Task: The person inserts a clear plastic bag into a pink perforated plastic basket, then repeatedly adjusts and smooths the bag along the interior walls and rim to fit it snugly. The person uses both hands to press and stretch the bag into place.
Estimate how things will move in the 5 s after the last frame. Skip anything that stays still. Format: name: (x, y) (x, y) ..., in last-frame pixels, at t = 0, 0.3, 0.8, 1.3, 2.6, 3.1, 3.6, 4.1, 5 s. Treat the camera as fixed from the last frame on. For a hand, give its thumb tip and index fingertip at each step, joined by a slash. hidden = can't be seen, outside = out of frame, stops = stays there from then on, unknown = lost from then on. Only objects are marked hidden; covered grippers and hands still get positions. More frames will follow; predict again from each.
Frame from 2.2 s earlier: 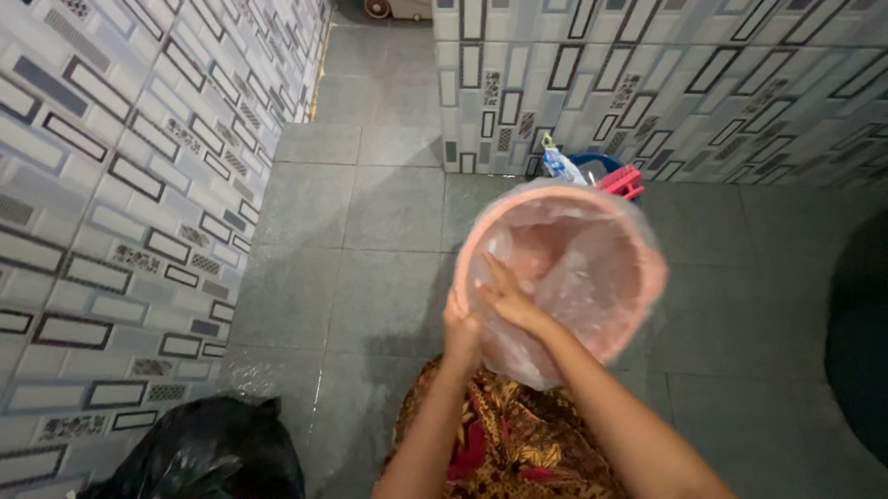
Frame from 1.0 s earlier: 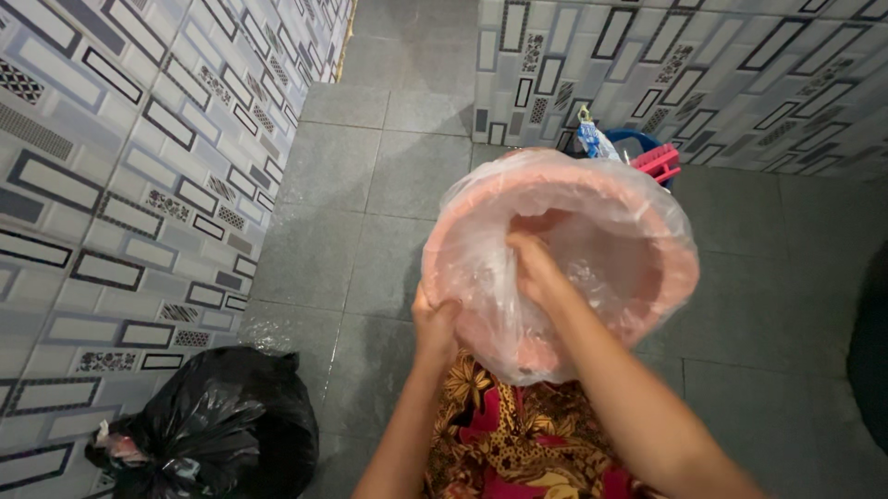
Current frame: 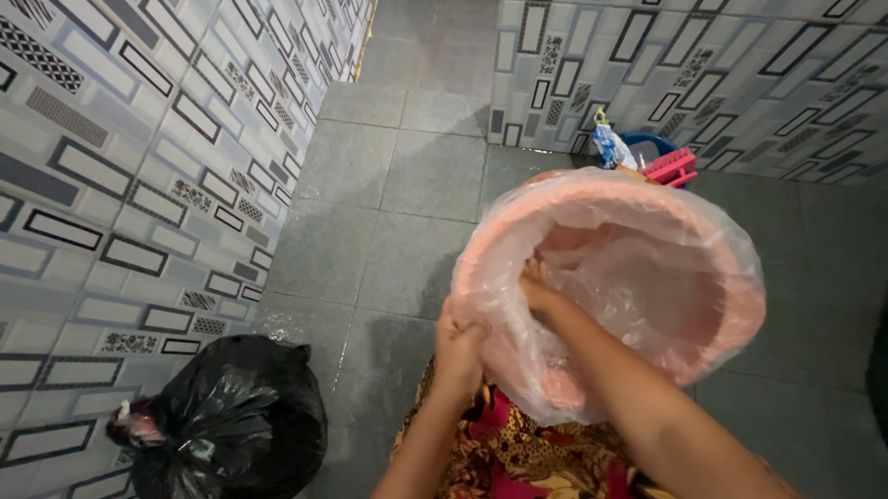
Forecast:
pink perforated plastic basket: (606, 291) (610, 293) (562, 249) (542, 239) (538, 250) (544, 233) (549, 235) (554, 261) (625, 290)
clear plastic bag: (609, 292) (618, 288) (561, 246) (545, 235) (541, 244) (543, 228) (548, 229) (554, 259) (625, 281)
left hand: (485, 326)/(471, 292) (481, 328)/(468, 283) (476, 291)/(466, 250) (490, 278)/(471, 254) (443, 273)/(437, 269) (475, 191)/(470, 189) (496, 176)/(493, 177) (469, 208)/(451, 203) (518, 264)/(520, 233)
right hand: (503, 297)/(493, 293) (556, 271)/(552, 262) (556, 246)/(542, 240) (635, 254)/(616, 263) (616, 273)/(614, 284) (607, 198)/(606, 179) (593, 181)/(603, 164) (601, 184)/(604, 171) (538, 265)/(538, 247)

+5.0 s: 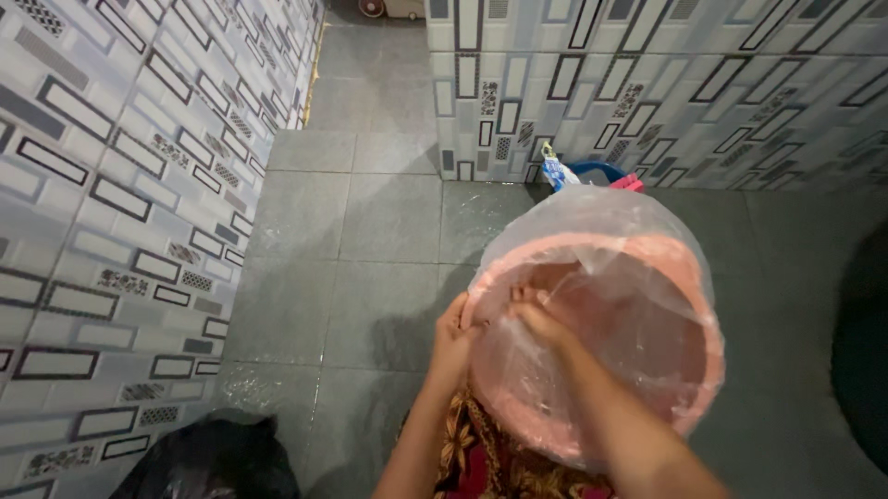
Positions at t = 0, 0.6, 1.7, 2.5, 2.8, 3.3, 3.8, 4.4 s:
pink perforated plastic basket: (594, 347) (578, 324) (576, 314) (566, 326) (576, 323) (508, 274) (514, 275) (519, 313)
clear plastic bag: (597, 326) (579, 305) (578, 292) (570, 306) (580, 302) (503, 270) (506, 272) (518, 311)
left hand: (483, 327)/(483, 292) (478, 317)/(475, 284) (472, 320)/(471, 283) (466, 330)/(465, 290) (471, 332)/(466, 292) (451, 312)/(434, 287) (479, 325)/(415, 348) (442, 293)/(419, 268)
right hand: (510, 308)/(509, 289) (523, 314)/(516, 313) (492, 308)/(495, 295) (510, 319)/(507, 299) (518, 306)/(512, 298) (528, 293)/(516, 280) (488, 327)/(485, 325) (521, 345)/(512, 333)

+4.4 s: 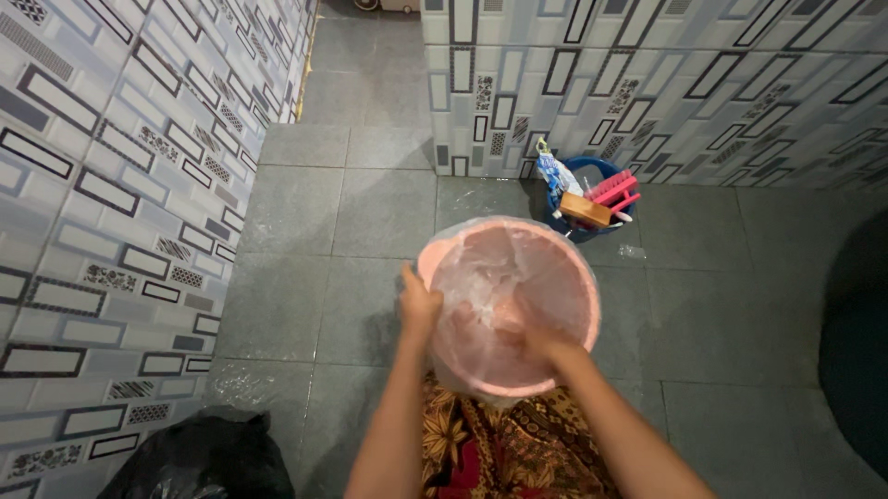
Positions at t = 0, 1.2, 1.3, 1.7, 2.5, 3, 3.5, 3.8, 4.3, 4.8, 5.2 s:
pink perforated plastic basket: (509, 308) (501, 298) (502, 299) (499, 300) (501, 307) (516, 309) (574, 322) (544, 295) (554, 306) (567, 310) (489, 274)
clear plastic bag: (508, 306) (495, 297) (497, 299) (494, 301) (497, 305) (514, 306) (576, 317) (546, 290) (557, 302) (569, 306) (486, 275)
left hand: (432, 289)/(409, 263) (423, 305)/(413, 309) (411, 304)/(410, 304) (412, 306)/(420, 304) (387, 300)/(385, 307) (433, 295)/(429, 284) (469, 310)/(465, 287) (462, 299)/(452, 275) (466, 306)/(456, 281) (464, 310)/(456, 289) (444, 316)/(407, 315)
right hand: (511, 340)/(502, 328) (592, 296)/(565, 295) (584, 297)/(566, 292) (576, 307)/(565, 303) (597, 295)/(587, 304) (506, 311)/(490, 297) (512, 314)/(508, 288) (483, 305)/(476, 298) (494, 302)/(497, 298) (478, 274)/(471, 274) (488, 324)/(490, 325)

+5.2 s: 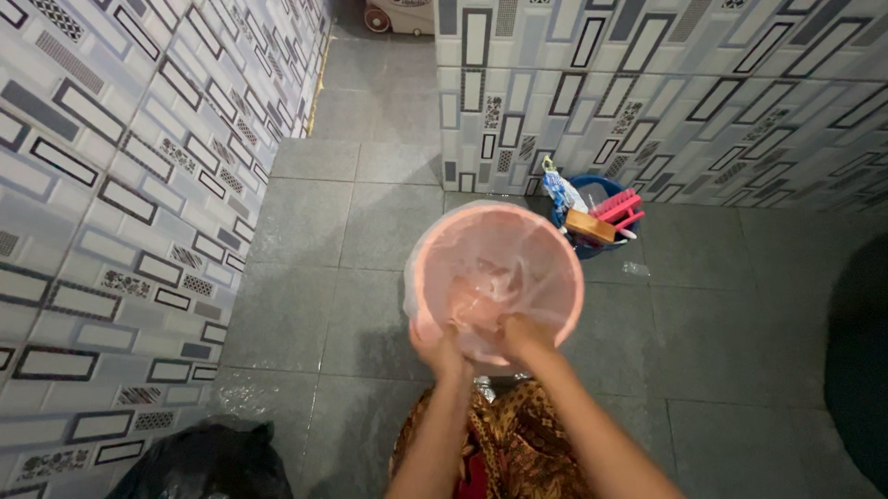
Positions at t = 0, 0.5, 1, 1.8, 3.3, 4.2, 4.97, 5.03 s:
pink perforated plastic basket: (497, 284) (513, 294) (528, 314) (535, 332) (526, 325) (527, 343) (534, 335) (534, 337)
clear plastic bag: (494, 286) (510, 296) (528, 313) (536, 333) (527, 326) (528, 344) (537, 342) (538, 343)
left hand: (453, 325)/(416, 322) (449, 310)/(394, 297) (454, 325)/(456, 313) (463, 347)/(461, 334) (446, 320)/(440, 293) (444, 336)/(438, 308) (448, 331)/(447, 304) (446, 333)/(445, 305)
right hand: (496, 334)/(497, 335) (489, 358)/(461, 342) (476, 305)/(460, 313) (479, 335)/(493, 320) (473, 372)/(466, 375) (538, 364)/(533, 340) (472, 332)/(474, 315) (476, 331)/(477, 317)

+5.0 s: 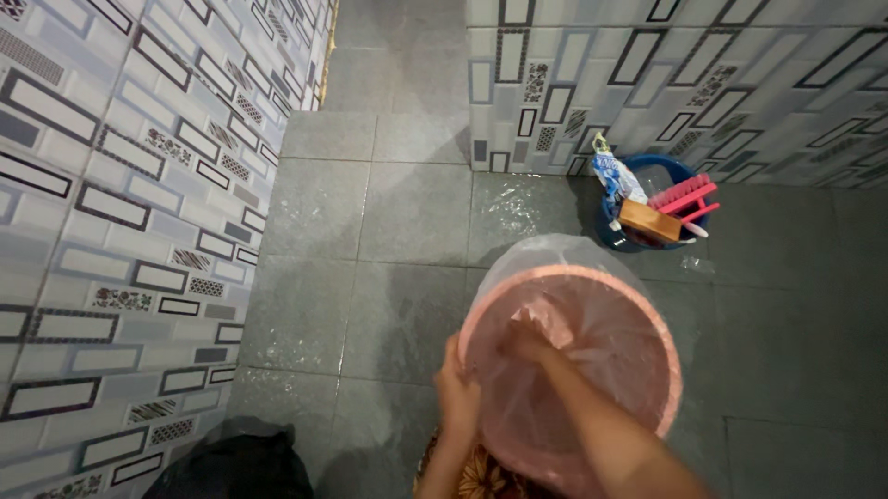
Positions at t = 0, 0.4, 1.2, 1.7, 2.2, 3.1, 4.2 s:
pink perforated plastic basket: (570, 374) (575, 367) (567, 378) (564, 366) (535, 312) (534, 310) (552, 344)
clear plastic bag: (570, 363) (575, 357) (567, 367) (564, 355) (535, 312) (534, 312) (554, 344)
left hand: (468, 364)/(467, 331) (481, 360)/(474, 328) (468, 377)/(465, 344) (471, 365)/(467, 334) (470, 349)/(441, 311) (478, 305)/(428, 270) (461, 336)/(455, 297)
right hand: (499, 336)/(501, 319) (491, 345)/(483, 345) (546, 319)/(541, 298) (523, 368)/(508, 353) (609, 322)/(613, 310) (619, 304)/(641, 268) (626, 316)/(659, 302)

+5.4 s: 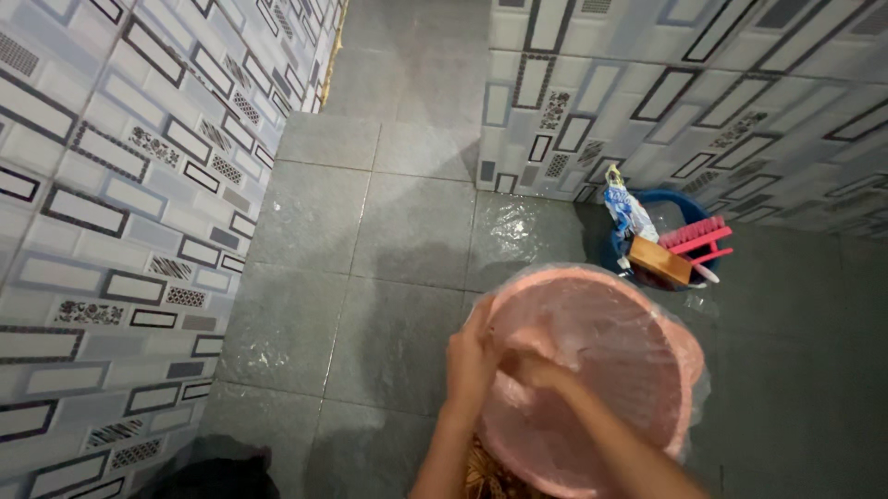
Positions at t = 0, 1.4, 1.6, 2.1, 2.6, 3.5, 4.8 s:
pink perforated plastic basket: (587, 380) (583, 394) (583, 397) (567, 429) (610, 438) (549, 397) (540, 376)
clear plastic bag: (590, 377) (585, 388) (585, 390) (569, 415) (610, 417) (553, 387) (547, 404)
left hand: (484, 335)/(489, 295) (487, 330)/(498, 296) (483, 338)/(495, 301) (462, 382)/(458, 342) (484, 408)/(465, 368) (475, 395)/(450, 360) (497, 415)/(527, 363)
right hand: (506, 388)/(499, 362) (550, 413)/(543, 395) (523, 404)/(513, 388) (501, 423)/(493, 404) (502, 330)/(509, 309) (594, 374)/(591, 359) (567, 326)/(576, 323)

